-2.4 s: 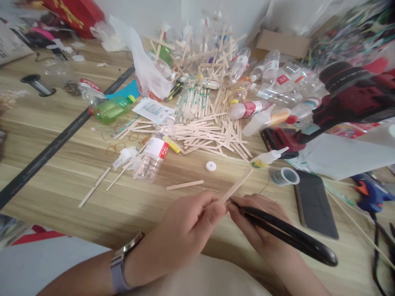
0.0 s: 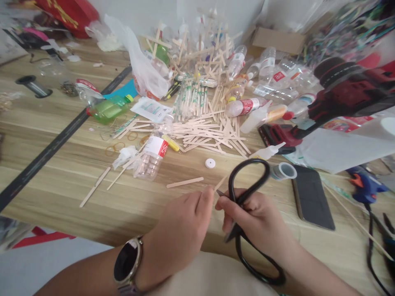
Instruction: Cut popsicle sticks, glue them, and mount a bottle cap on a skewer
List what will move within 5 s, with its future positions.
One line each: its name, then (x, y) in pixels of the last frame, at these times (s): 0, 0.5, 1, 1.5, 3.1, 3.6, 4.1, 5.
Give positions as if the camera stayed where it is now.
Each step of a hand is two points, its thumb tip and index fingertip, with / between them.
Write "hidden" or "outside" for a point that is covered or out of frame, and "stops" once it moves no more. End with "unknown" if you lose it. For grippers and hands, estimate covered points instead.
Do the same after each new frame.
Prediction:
black scissors: (238, 220) (235, 222) (240, 216) (245, 216) (230, 215) (240, 211) (239, 202) (245, 220)
wooden popsicle stick: (216, 188) (217, 189) (218, 184) (200, 169) hidden (213, 188) (213, 186) (217, 191)
left hand: (201, 205)/(213, 192) (202, 203)/(213, 191) (202, 202)/(215, 185) (194, 178)/(201, 167) unknown
right hand: (221, 195)/(225, 223) (223, 200)/(220, 207) (224, 198)/(219, 202) (223, 205)/(217, 204) (238, 205)/(224, 196) (215, 196)/(225, 221) (222, 196)/(222, 209) (224, 200)/(225, 223)

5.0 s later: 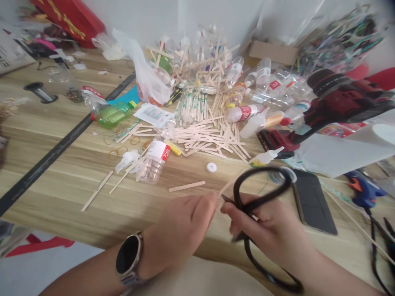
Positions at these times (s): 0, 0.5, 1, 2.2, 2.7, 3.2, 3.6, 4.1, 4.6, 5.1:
black scissors: (248, 222) (252, 229) (264, 212) (234, 223) (251, 221) (250, 223) (247, 219) (246, 205) (246, 213) (233, 218)
wooden popsicle stick: (220, 193) (226, 193) (220, 184) (217, 197) (218, 195) (216, 194) (216, 186) (208, 172) (215, 185) (215, 189)
left hand: (212, 206)/(220, 202) (221, 195)/(222, 209) (217, 186)/(219, 196) (215, 204)/(212, 218) (211, 208)/(216, 216) (211, 205)/(215, 215) (211, 200)/(217, 195) (205, 175)/(205, 187) (211, 190)/(212, 201) (210, 193)/(213, 205)
right hand: (227, 202)/(228, 226) (239, 204)/(228, 195) (234, 205)/(234, 219) (252, 214)/(231, 202) (222, 204)/(237, 239) (223, 200)/(232, 232) (217, 194)/(220, 220) (225, 194)/(223, 205) (225, 199)/(220, 196) (237, 202)/(226, 192)

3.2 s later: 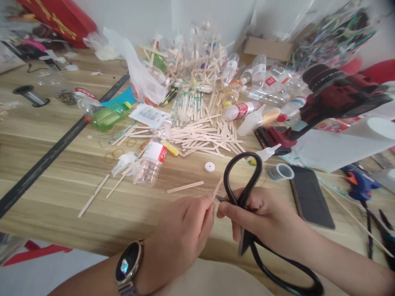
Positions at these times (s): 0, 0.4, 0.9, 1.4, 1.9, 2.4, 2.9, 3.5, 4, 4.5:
black scissors: (248, 224) (245, 220) (245, 205) (244, 214) (232, 219) (230, 219) (234, 219) (246, 217) (242, 219) (241, 209)
wooden popsicle stick: (214, 196) (213, 187) (205, 173) (212, 186) (213, 190) (212, 190) (213, 190) (213, 190) (213, 188) (207, 182)
left hand: (209, 207)/(214, 217) (208, 202)/(215, 196) (202, 177)/(202, 188) (208, 192)/(210, 202) (207, 195)/(211, 206) (208, 197)/(209, 214) unknown
right hand: (220, 202)/(231, 233) (215, 195)/(219, 221) (223, 195)/(222, 206) (223, 200)/(218, 197) (235, 203)/(224, 193) (241, 203)/(225, 191) (232, 199)/(224, 203) (218, 193)/(229, 226) (216, 196)/(226, 228) (228, 195)/(240, 211)

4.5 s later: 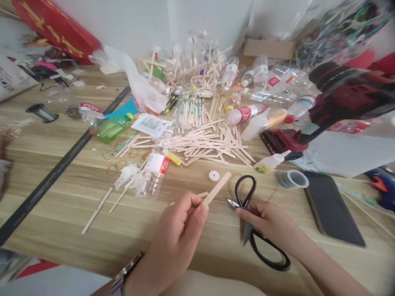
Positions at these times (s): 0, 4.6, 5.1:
black scissors: (251, 224) (244, 208) (244, 208)
right hand: (236, 208)/(249, 225) (205, 110)/(209, 107) (213, 98)/(219, 96)

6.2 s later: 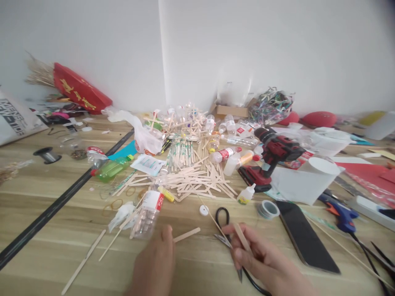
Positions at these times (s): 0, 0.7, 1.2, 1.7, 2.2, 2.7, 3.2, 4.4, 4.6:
wooden popsicle stick: (244, 242) (237, 239) (234, 252) (230, 228) (227, 233) (228, 237) (223, 250) stops
long bamboo skewer: (226, 238) (212, 229) (173, 223) (151, 282) (148, 284) (158, 292) outside outside outside
left hand: (162, 237)/(167, 238) (170, 244)/(181, 236) (203, 249)/(210, 244) (193, 256)/(203, 252) (194, 255)/(204, 255) (199, 256)/(207, 268) (208, 262)/(213, 281) (204, 268)/(216, 274) (205, 263)/(212, 276)
right hand: (232, 241)/(220, 230) (221, 240)/(213, 236) (214, 262)/(214, 278) (230, 227)/(218, 223) (228, 231)/(221, 229) (232, 239)/(223, 235) (224, 254)/(217, 243) (226, 253)/(217, 257) (223, 252)/(216, 258)

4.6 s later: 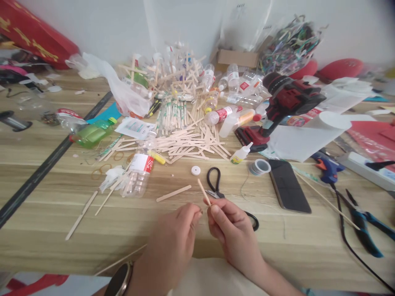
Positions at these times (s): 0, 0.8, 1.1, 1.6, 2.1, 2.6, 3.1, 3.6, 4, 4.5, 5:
wooden popsicle stick: (209, 202) (206, 226) (207, 206) (207, 237) (207, 208) (208, 217) (209, 223) (208, 211) (207, 218) (208, 228) (205, 220)
long bamboo skewer: (148, 244) (154, 251) (150, 240) (150, 241) (150, 241) (142, 243) (149, 243) (137, 241) (139, 243) (147, 247) hidden
left hand: (192, 214)/(199, 223) (211, 225)/(205, 243) (198, 212)/(204, 226) (213, 232)/(202, 246) (194, 216)/(197, 230) (192, 220)/(200, 226) (201, 224)/(202, 247) (191, 218)/(197, 229) (193, 221)/(199, 236) (203, 228)/(219, 244) (199, 220)/(209, 234)
right hand: (210, 206)/(203, 210) (212, 226)/(207, 231) (210, 209)/(205, 215) (213, 233)/(204, 231) (212, 210)/(200, 201) (210, 222)/(203, 197) (214, 236)/(207, 211) (212, 216)/(205, 193) (211, 228)/(204, 202) (216, 239)/(204, 218) (209, 227)/(199, 207)

